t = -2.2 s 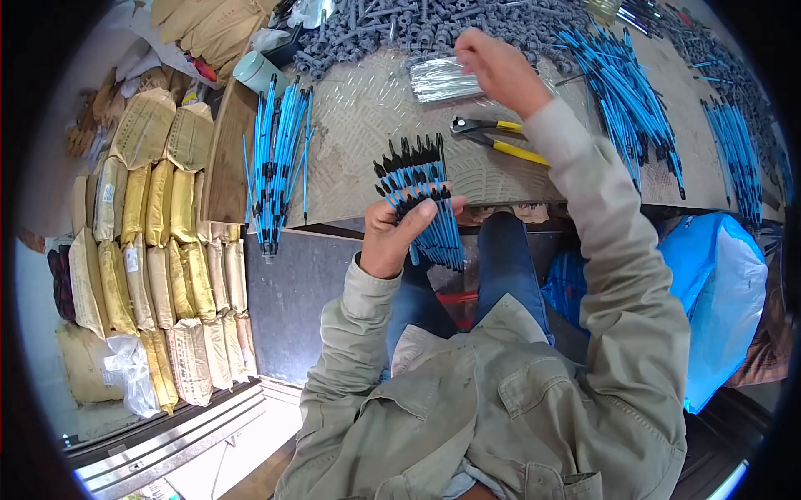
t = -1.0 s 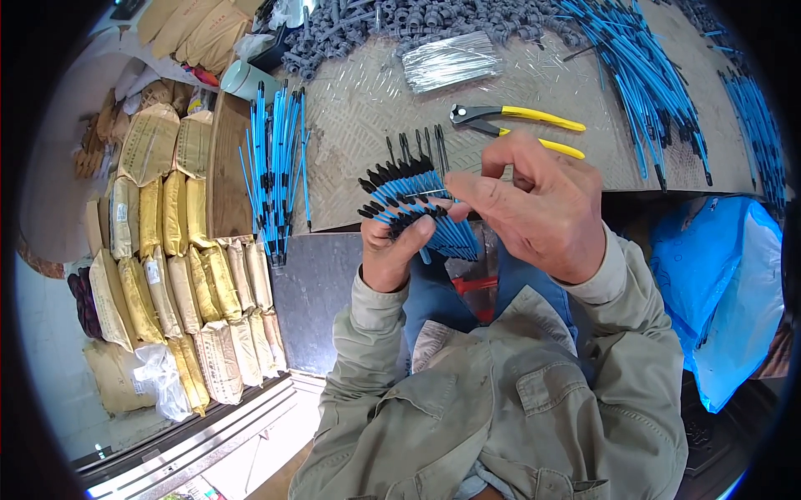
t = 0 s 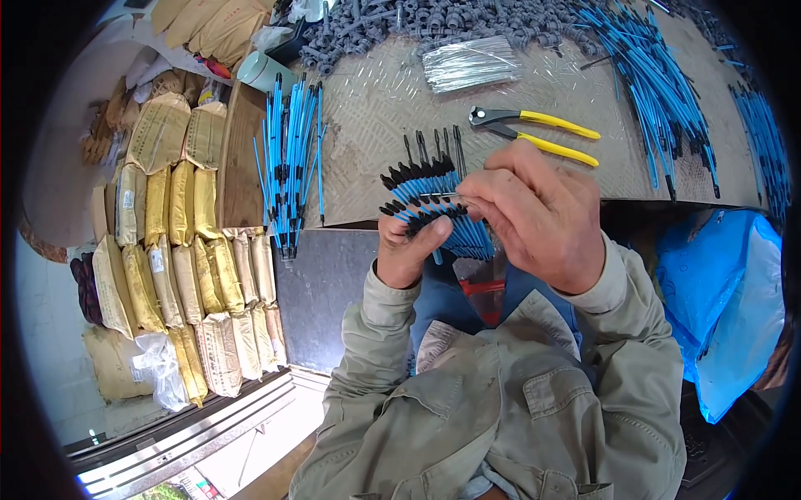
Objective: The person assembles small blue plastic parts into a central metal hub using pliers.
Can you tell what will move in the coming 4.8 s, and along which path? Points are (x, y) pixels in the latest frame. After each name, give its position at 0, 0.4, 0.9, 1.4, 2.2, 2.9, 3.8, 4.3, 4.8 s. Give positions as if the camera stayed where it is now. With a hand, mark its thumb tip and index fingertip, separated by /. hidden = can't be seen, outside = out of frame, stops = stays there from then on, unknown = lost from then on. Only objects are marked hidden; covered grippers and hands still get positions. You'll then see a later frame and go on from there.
thin metal wire: (442, 195) (435, 201) (432, 203) (422, 207) (406, 213) (441, 215) (420, 204) (421, 210) (420, 217)
left hand: (445, 221)/(454, 197) (440, 221)/(450, 202) (434, 223)/(440, 198) (437, 226)/(441, 196) (411, 210)/(465, 206) (469, 234)/(469, 208) (461, 230)/(457, 190) (463, 238)/(463, 204) (460, 238)/(464, 206)
right hand: (486, 197)/(482, 186) (474, 202)/(470, 186) (472, 199)/(467, 190) (469, 204)/(458, 193) (467, 204)/(450, 195) (502, 160)/(476, 148) (472, 168)/(445, 160) (469, 181)/(442, 173) (451, 180)/(452, 172)

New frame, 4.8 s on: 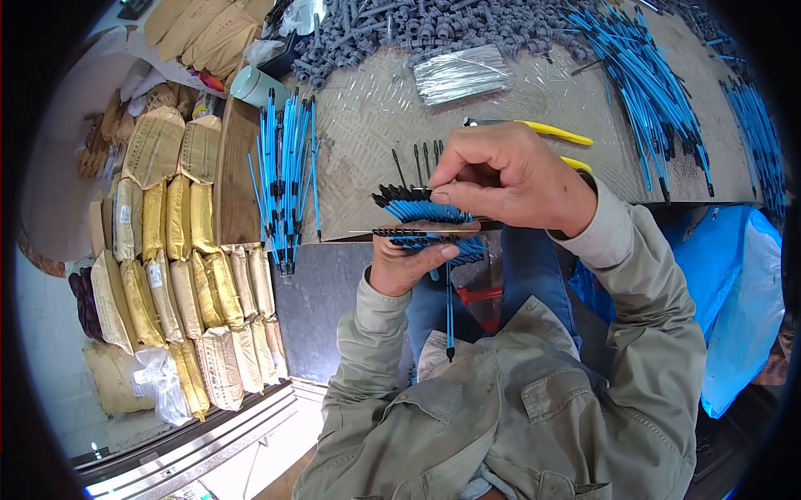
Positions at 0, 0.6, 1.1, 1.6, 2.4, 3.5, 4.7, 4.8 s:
bundle of blue umbrella ribs with black tips: (427, 217) (421, 218) (420, 224) (418, 228) (420, 233) (450, 209) (454, 235) (453, 235)
thin metal wire: (416, 231) (417, 236) (421, 239) (431, 245) (434, 258) (449, 240) (474, 285) (473, 286)
left hand: (456, 250)/(459, 219) (455, 255)/(459, 229) (457, 260)/(461, 231) (463, 262)/(468, 237) (463, 269)/(463, 247) (470, 262)/(481, 230) (476, 288)/(485, 262) (476, 288)/(485, 261)
right hand: (446, 195)/(447, 187) (434, 214)/(430, 192) (431, 212)/(424, 193) (422, 214)/(410, 186) (421, 213)/(409, 197) (490, 201)/(509, 189) (466, 231)/(428, 207) (465, 231)/(428, 206)

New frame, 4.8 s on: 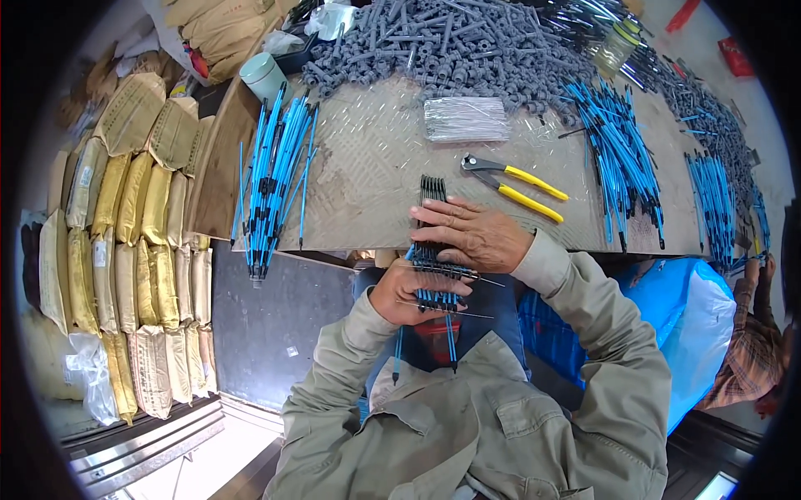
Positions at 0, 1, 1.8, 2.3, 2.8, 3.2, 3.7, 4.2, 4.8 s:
bundle of blue umbrella ribs with black tips: (436, 262) (434, 269) (435, 273) stops
thin metal wire: (451, 311) (442, 299) (444, 289) (456, 281) (451, 305) (443, 306) (438, 309) (434, 311) (429, 307)
left hand: (452, 314)/(465, 289) (415, 332)/(437, 281) (393, 301)/(435, 228) (414, 304)/(456, 230) (422, 310)/(459, 237) (426, 306)/(457, 235) (429, 305)/(457, 234) (427, 298)/(458, 237) (434, 279)/(459, 234)
right hand: (444, 261)/(414, 231) (438, 238)/(420, 207) (441, 223)/(427, 199) (549, 225)/(529, 194) (489, 307)/(490, 298) (485, 309)/(480, 302) (482, 313)/(478, 304) (482, 316)/(478, 305) (469, 318)/(472, 312)

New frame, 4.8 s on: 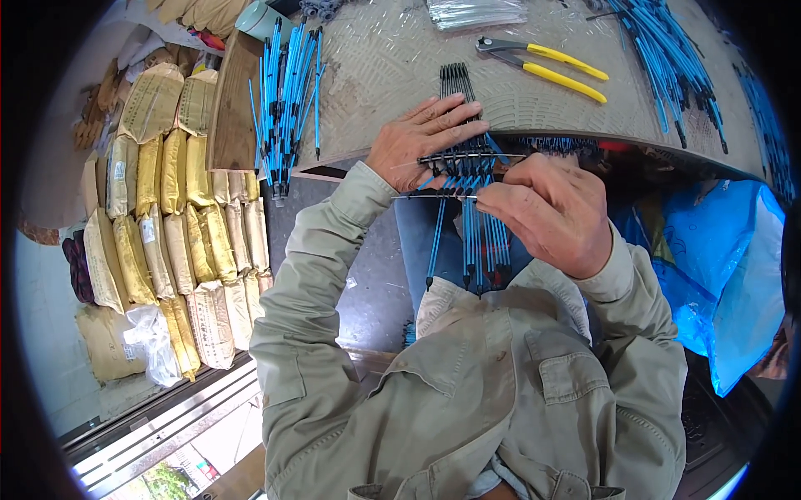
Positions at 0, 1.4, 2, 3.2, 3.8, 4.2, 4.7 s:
bundle of blue umbrella ribs with black tips: (468, 172) (476, 166) (477, 173) (483, 171) (476, 175) (470, 198) (473, 175)
thin metal wire: (444, 196) (486, 201) (487, 219) (504, 204) (481, 181) hidden hidden
left hand: (465, 176)/(486, 123) (465, 193)/(486, 115) (461, 184)/(485, 122) (464, 194)/(485, 118) (482, 199)/(490, 126) (486, 186)/(489, 119) (493, 162)/(480, 110)
right hand: (498, 209)/(496, 198) (488, 49)/(492, 46) (503, 73)/(501, 71) (499, 67)/(498, 61) (505, 231)/(486, 194) (472, 186)/(459, 168) (477, 126)/(469, 113)

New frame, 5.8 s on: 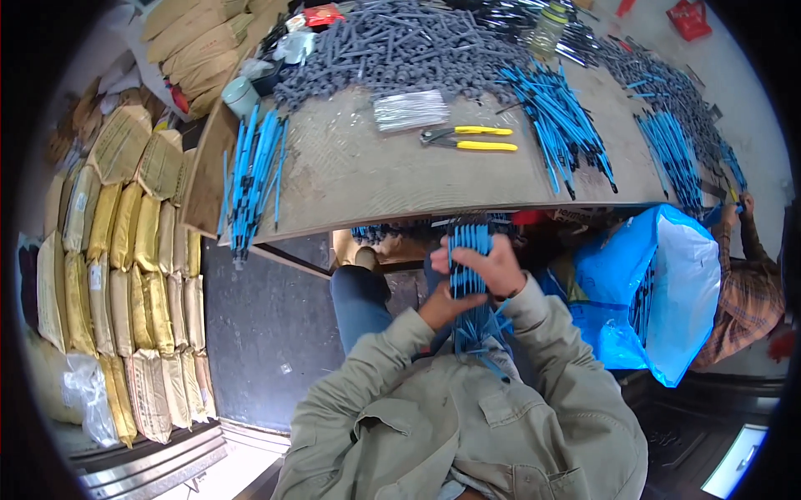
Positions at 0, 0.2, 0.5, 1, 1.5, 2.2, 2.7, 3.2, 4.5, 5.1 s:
bundle of blue umbrella ribs with black tips: (471, 281) (472, 291) (487, 286) (496, 288) (472, 288) (466, 302) (471, 299) (473, 296) (471, 305) (470, 306)
thin metal wire: hidden hidden (489, 255) (502, 263) (472, 249) (467, 261) (475, 262) (472, 262) hidden hidden
grey plastic notched hub: hidden hidden hidden hidden (421, 241) (428, 247) (437, 249) (445, 249) (440, 263) (437, 268)
left hand: (482, 302)/(484, 286) (465, 305)/(467, 295) (464, 164)/(463, 166) (511, 103)/(513, 92) (406, 230)/(421, 223) (412, 243)/(427, 233) (437, 264)/(430, 235) (445, 273)/(436, 237) (447, 282)/(435, 249) (437, 284)/(431, 256)
right hand: (458, 253)/(444, 243) (463, 267)/(449, 262) (476, 276)/(462, 270) (486, 282)/(473, 274) (460, 279)/(444, 277) (453, 290)/(438, 273) (456, 288)/(443, 275) (455, 290)/(449, 276) (451, 303)/(449, 289) (454, 297)/(455, 272)

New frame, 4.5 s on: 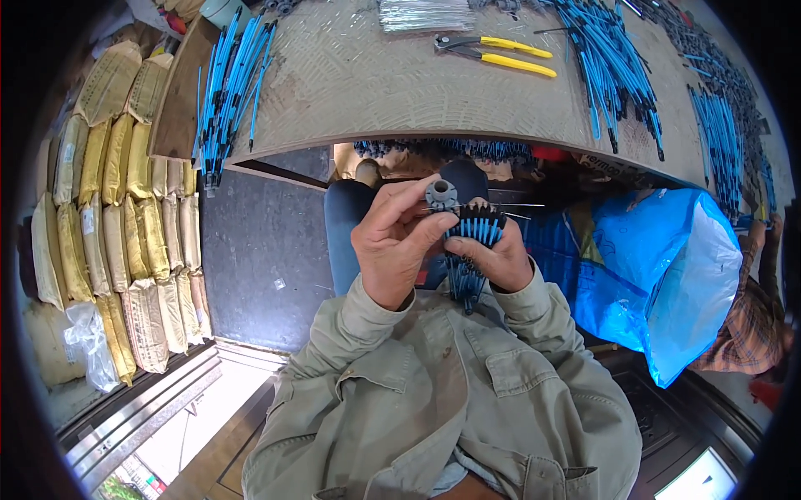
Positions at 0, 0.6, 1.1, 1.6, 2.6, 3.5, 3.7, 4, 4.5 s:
bundle of blue umbrella ribs with black tips: (473, 250) (472, 253) (467, 255) (475, 271) (467, 277) (461, 280) (462, 283) (461, 283) (500, 265)
grey plastic notched hub: (441, 195) (435, 202) (426, 207) (437, 238) (427, 254) (431, 263) (429, 267) (426, 276) (476, 238)
left hand: (447, 220)/(436, 177) (433, 223)/(430, 184) (424, 227)/(428, 191) (428, 259)/(443, 221) (417, 272)/(439, 237) (413, 275)/(432, 243) (409, 280)/(431, 247) (402, 285)/(432, 254) (440, 284)/(465, 213)
right hand: (450, 244)/(449, 226) (454, 239)/(459, 209) (451, 242)/(453, 224) (464, 263)/(464, 234) (459, 274)/(449, 253) (451, 296)/(445, 271) (453, 290)/(445, 270) (446, 293)/(436, 268) (472, 283)/(486, 258)

